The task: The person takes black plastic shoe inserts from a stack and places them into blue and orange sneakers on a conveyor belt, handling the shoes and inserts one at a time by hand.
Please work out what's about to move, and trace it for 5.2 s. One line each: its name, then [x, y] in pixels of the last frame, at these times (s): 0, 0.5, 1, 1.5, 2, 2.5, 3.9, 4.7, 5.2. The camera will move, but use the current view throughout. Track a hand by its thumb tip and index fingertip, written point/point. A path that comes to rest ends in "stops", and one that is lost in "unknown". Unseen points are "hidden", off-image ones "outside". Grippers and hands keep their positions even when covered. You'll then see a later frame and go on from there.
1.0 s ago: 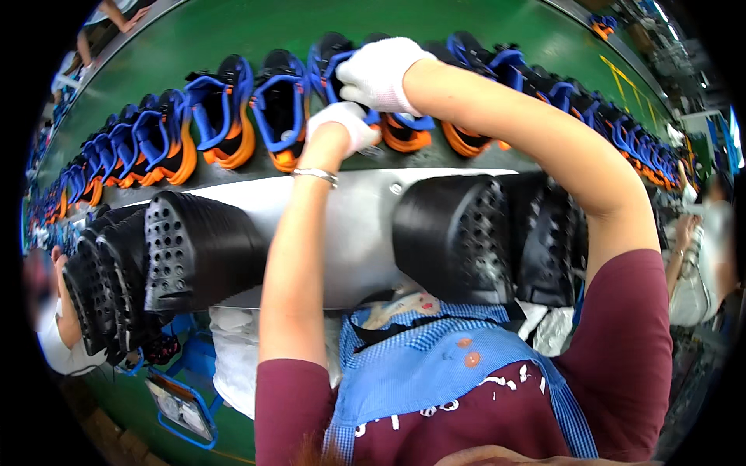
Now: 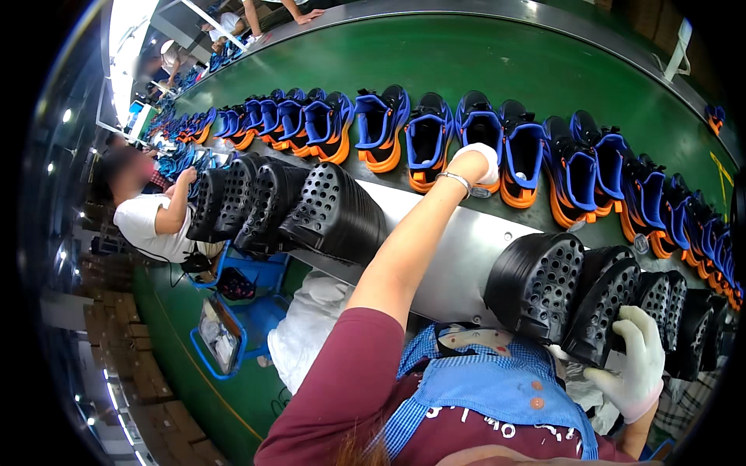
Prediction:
black perforated plastic shoe insert: [606, 305] [606, 305] [616, 297] [619, 299] [637, 301] [520, 207] hidden hidden hidden
left hand: [488, 175]/[485, 171] [503, 172]/[496, 142] [531, 206]/[528, 174] [536, 213]/[535, 191] [585, 212]/[584, 177] [525, 213]/[541, 183] [538, 200]/[525, 194] [536, 201]/[519, 198] [528, 194]/[513, 190]
right hand: [592, 375]/[621, 330] [602, 371]/[622, 343] [602, 357]/[625, 329] [600, 353]/[626, 322] [621, 363]/[659, 345] [556, 282]/[568, 221] [529, 167]/[530, 166] [527, 151]/[523, 146] [598, 249]/[607, 235]

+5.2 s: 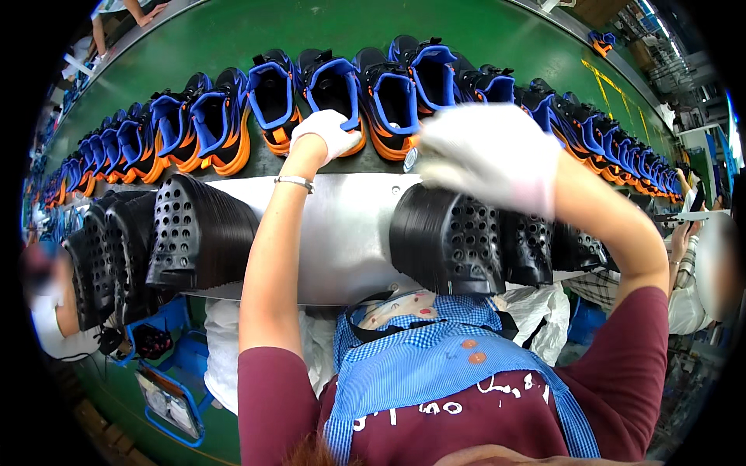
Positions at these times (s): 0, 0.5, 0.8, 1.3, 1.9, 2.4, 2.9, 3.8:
black perforated plastic shoe insert: [473, 242] [473, 242] [471, 236] [475, 240] [414, 168] [387, 148] [358, 122] [415, 111]
blue and orange sneaker: [330, 98] [351, 97] [385, 85] stops
left hand: [354, 136]/[339, 136] [327, 104]/[300, 97] [328, 102]/[302, 108] [299, 95]/[287, 92] [435, 203]/[409, 126] [401, 148]/[440, 117] [354, 111]/[372, 92] [418, 143]/[410, 124]
right hand: [432, 172]/[441, 153] [499, 301]/[507, 264] [498, 309]/[504, 271] [499, 311]/[512, 266] [531, 268]/[546, 229] [480, 213]/[471, 174] [436, 175]/[448, 163] [447, 112]/[462, 104]

